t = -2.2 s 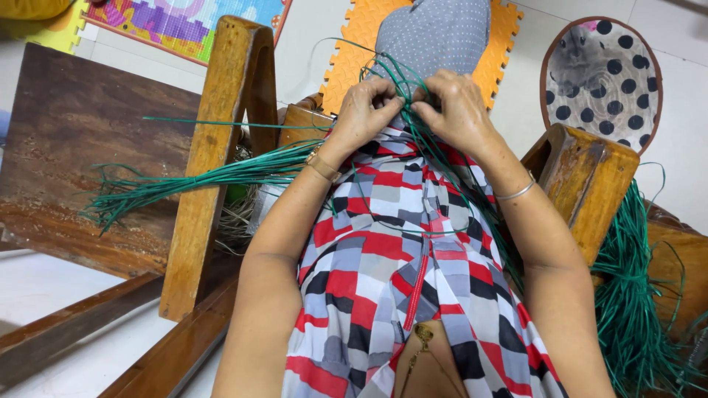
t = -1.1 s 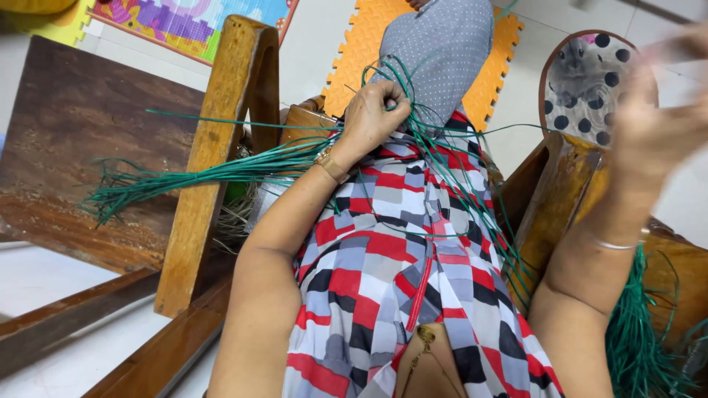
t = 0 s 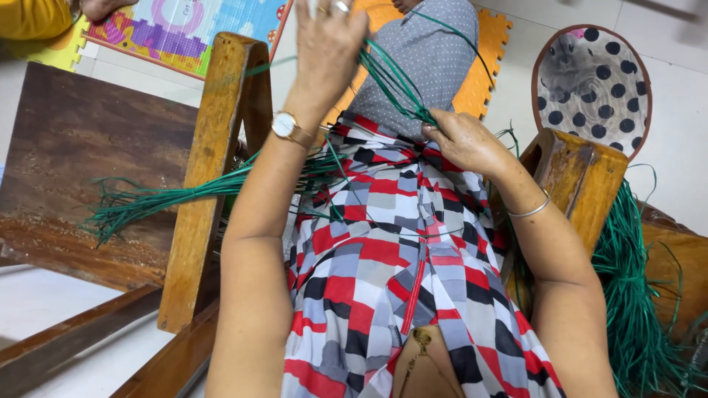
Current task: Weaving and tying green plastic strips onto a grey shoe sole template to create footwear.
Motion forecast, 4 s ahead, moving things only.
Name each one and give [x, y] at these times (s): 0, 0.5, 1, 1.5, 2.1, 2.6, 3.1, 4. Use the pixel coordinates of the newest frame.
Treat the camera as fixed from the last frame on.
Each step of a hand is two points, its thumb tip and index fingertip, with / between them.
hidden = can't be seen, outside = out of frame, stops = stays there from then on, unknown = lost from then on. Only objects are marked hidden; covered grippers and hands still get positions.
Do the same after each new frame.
knotted green strip weaving: [426, 116] [417, 115] [409, 117] [401, 112] [399, 111] [402, 112] [402, 112] [398, 107]
left hand: [374, 27]/[358, 25] [302, 35]/outside [396, 117]/[396, 112] [395, 116]/[390, 112] [390, 114]/[391, 106] [391, 116]/[392, 112] stops
right hand: [426, 129]/[431, 137] [410, 125]/[411, 137] [409, 132]/[418, 118] [404, 126]/[411, 120] [404, 119]/[406, 117] [403, 112]/[409, 113] unknown

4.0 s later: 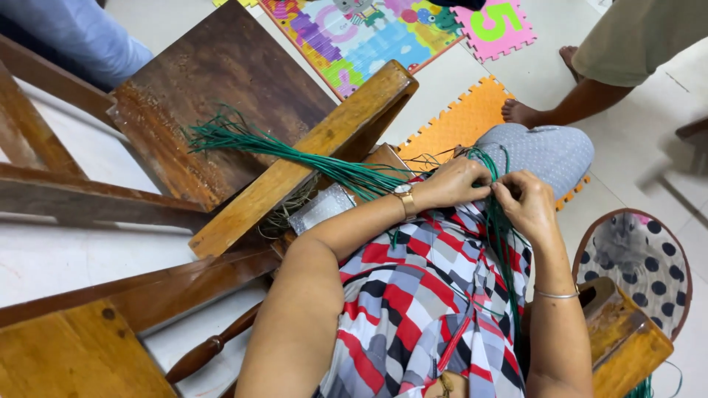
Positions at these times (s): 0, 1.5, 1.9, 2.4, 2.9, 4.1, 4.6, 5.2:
knotted green strip weaving: [494, 188] [494, 192] [499, 197] [508, 199] [514, 186] stops
left hand: [488, 191]/[483, 188] [490, 197]/[489, 193] [490, 196]/[490, 194] [499, 191]/[494, 192] [508, 182]/[501, 184] [490, 171]/[494, 162] [422, 200]/[421, 181] [425, 191]/[429, 180]
right hand: [497, 189]/[499, 187] [499, 194]/[501, 186] [496, 202]/[502, 198] [630, 207]/[629, 207] unknown

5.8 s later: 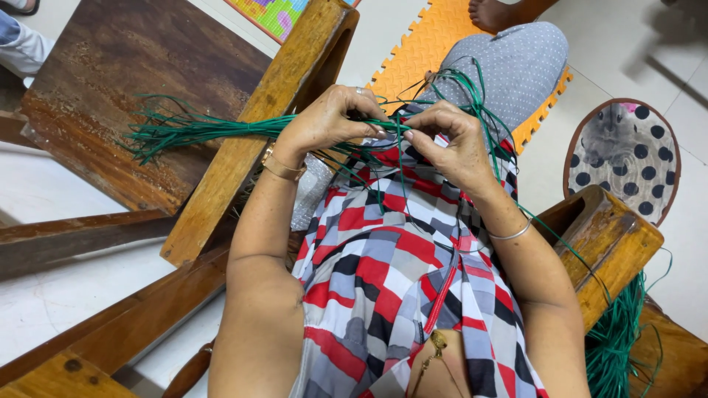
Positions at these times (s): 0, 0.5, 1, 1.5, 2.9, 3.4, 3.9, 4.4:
long bundle of green strips: [246, 128] [242, 139] [248, 142] [262, 151] stops
single green plastic strip: [398, 128] [493, 92] [567, 153] [663, 230] [559, 34] [408, 56] [462, 108] [471, 115]
left hand: [385, 139]/[389, 127] [369, 140]/[365, 133] [371, 151]/[370, 130] [458, 96]/[465, 36] [500, 31]/[557, 0] outside [452, 104]/[446, 101] [464, 116]/[458, 119]
right hand: [407, 135]/[408, 123] [593, 83]/[605, 74] unknown

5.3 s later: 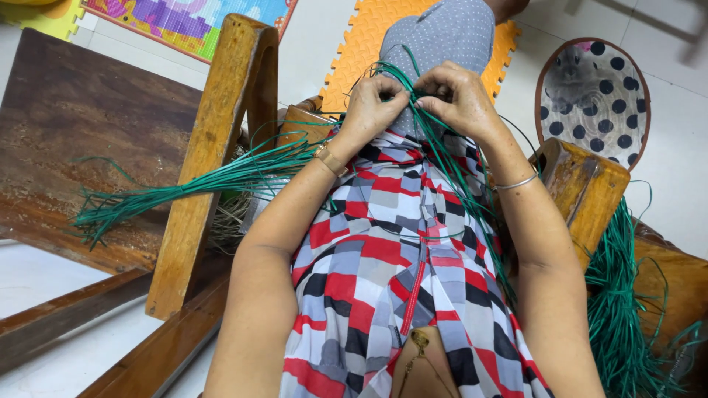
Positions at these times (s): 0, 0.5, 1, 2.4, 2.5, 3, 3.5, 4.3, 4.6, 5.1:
knotted green strip weaving: [414, 97] [418, 99] [415, 97] [420, 104] [422, 103] [419, 112] [421, 100] stops
single green plastic strip: [416, 97] [444, 73] [493, 69] [499, 100] [498, 110] [488, 99] [486, 65] hidden hidden hidden
left hand: [404, 96]/[401, 99] [407, 96]/[403, 100] [409, 101]/[405, 100] [413, 104]/[411, 102] [412, 100]/[411, 100] [417, 101]/[412, 102] [412, 98]/[412, 96] [413, 100]/[412, 103] [414, 96]/[412, 100] [417, 105]/[411, 100]
right hand: [421, 106]/[418, 90] [466, 31]/[438, 69] [419, 97]/[419, 90] [430, 105]/[429, 94] [433, 107]/[435, 105] [412, 124]/[425, 109] [464, 111]/[464, 120] [442, 110]/[444, 86] [433, 111]/[431, 100] [426, 124]/[418, 106]

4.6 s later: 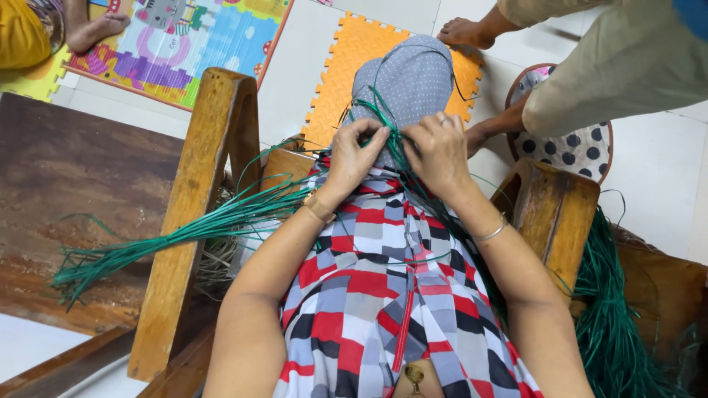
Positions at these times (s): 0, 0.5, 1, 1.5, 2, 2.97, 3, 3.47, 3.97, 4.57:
left hand: [385, 131]/[385, 134] [390, 138]/[384, 134] [388, 134]/[383, 139] [388, 126]/[386, 141] [387, 140]/[380, 140] [379, 94]/[363, 93] [374, 86]/[361, 86] [26, 82]/[37, 30] outside [238, 81]/[230, 84]
right hand: [406, 141]/[402, 132] [401, 155]/[391, 139] [398, 160]/[391, 146] [396, 152]/[402, 160] [401, 145]/[404, 140] [396, 144]/[390, 134] stops

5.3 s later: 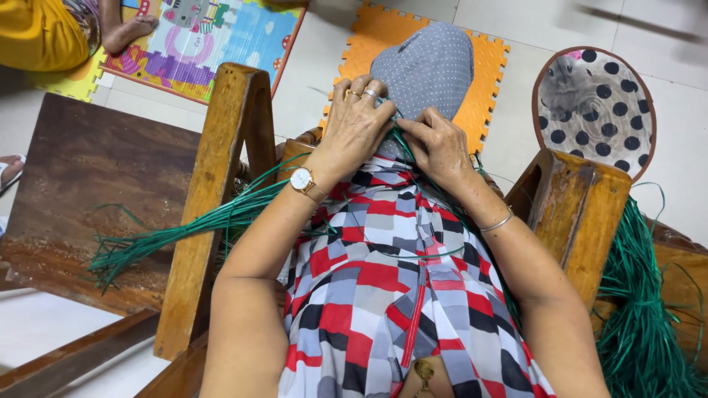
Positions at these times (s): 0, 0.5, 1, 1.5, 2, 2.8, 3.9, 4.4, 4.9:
left hand: [395, 122]/[388, 114] [386, 126]/[385, 121] [387, 134]/[380, 128] [379, 131]/[379, 130] [387, 129]/[389, 125] [391, 134]/[391, 129] [393, 135]/[389, 134] [391, 132]/[392, 132] [391, 131]/[393, 127]
right hand: [408, 135]/[399, 124] [405, 135]/[403, 123] [399, 146]/[415, 140] [394, 145]/[407, 143] [404, 133]/[410, 135] [405, 130]/[400, 124] [397, 126]/[400, 120] [400, 149]/[400, 149] [410, 138]/[415, 134]

